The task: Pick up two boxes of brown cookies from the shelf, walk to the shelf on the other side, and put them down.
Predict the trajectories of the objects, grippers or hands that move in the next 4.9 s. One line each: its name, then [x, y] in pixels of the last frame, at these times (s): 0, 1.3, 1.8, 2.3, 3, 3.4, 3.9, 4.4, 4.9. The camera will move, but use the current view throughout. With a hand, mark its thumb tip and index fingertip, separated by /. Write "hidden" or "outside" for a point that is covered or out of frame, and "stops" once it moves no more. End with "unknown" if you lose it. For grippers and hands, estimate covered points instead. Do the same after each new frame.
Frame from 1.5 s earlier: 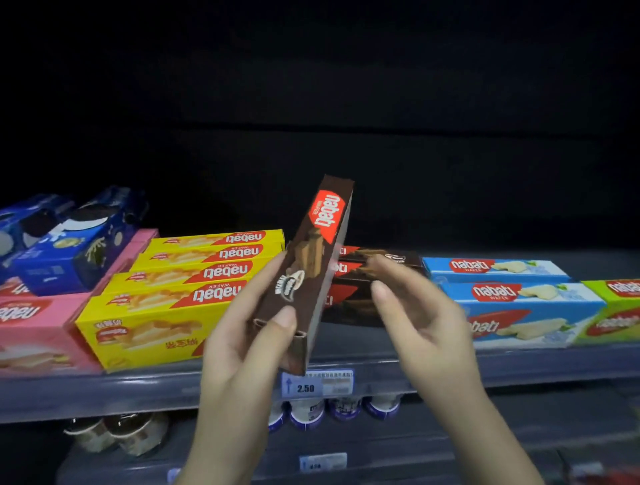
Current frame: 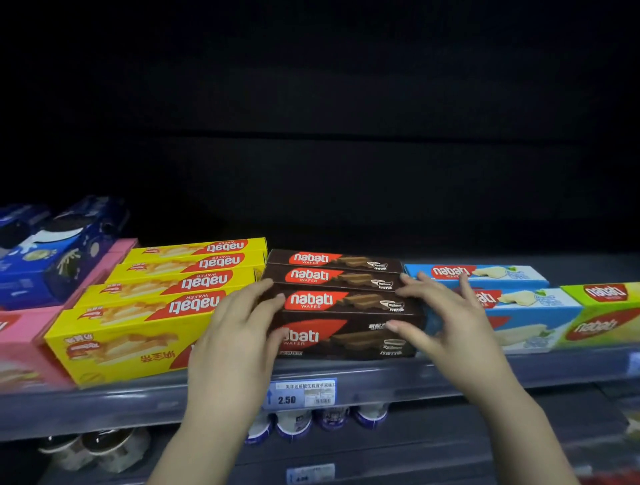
brown Nabati wafer box: [342, 322] [340, 324] [341, 321] [340, 330] [319, 331] stops
left hand: [289, 347]/[280, 303] [325, 327]/[317, 254] [331, 320]/[321, 250] [333, 336]/[319, 254] [473, 323]/[435, 261] [478, 329]/[442, 266] [530, 320]/[500, 265] [546, 301]/[511, 242] [290, 313]/[253, 267]
right hand: [380, 331]/[394, 296] [373, 336]/[371, 273] [360, 330]/[352, 249] [361, 342]/[351, 256] [473, 331]/[459, 269] [488, 337]/[464, 264] [580, 322]/[567, 294] [564, 316]/[527, 250] [347, 346]/[316, 275]

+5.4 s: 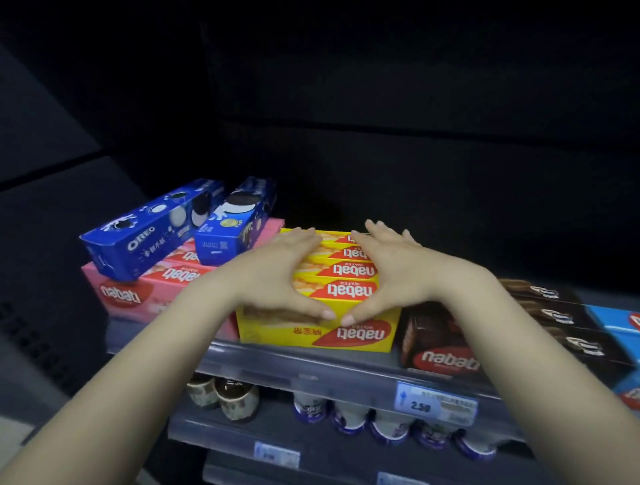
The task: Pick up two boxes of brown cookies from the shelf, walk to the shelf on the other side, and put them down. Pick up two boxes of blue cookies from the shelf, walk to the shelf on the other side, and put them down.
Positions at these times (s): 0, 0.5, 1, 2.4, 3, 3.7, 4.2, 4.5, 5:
blue Oreo box with small cookie pictures: [155, 226] [155, 226] [155, 226] [172, 224] [159, 250] [307, 249] hidden hidden hidden
blue Oreo box with large cookie and gold seal: [237, 220] [237, 220] [237, 220] [235, 225] [235, 249] [439, 290] hidden hidden hidden
left hand: [333, 318]/[323, 233] [318, 319]/[329, 234] [316, 329]/[329, 242] [137, 241]/[127, 218] [123, 295]/[107, 246] [309, 339]/[258, 253] unknown
right hand: [344, 326]/[349, 232] [338, 261]/[350, 227] [345, 281]/[343, 250] [186, 265]/[188, 219] [167, 301]/[200, 227] [388, 381]/[483, 331] unknown

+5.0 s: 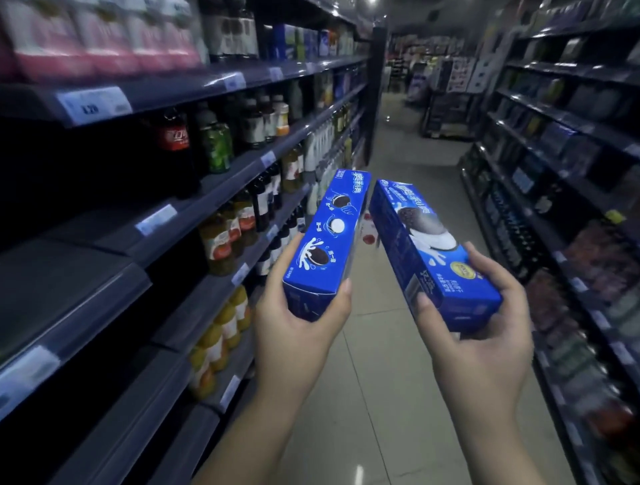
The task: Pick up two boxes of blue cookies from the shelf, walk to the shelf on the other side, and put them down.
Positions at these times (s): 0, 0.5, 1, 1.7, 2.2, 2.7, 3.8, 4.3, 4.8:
blue Oreo box with small cookie pictures: [330, 240] [286, 158] [346, 118] [337, 87] hidden hidden hidden hidden [263, 58]
blue Oreo box with large cookie and gold seal: [430, 252] [334, 165] [367, 122] [347, 90] hidden hidden hidden hidden hidden
left hand: [355, 281]/[307, 233] [302, 180]/[271, 161] [360, 132]/[334, 122] [345, 98]/[328, 92] unknown
right hand: [419, 296]/[470, 251] [329, 182]/[350, 158] [379, 130]/[382, 113] [360, 96]/[357, 84] unknown

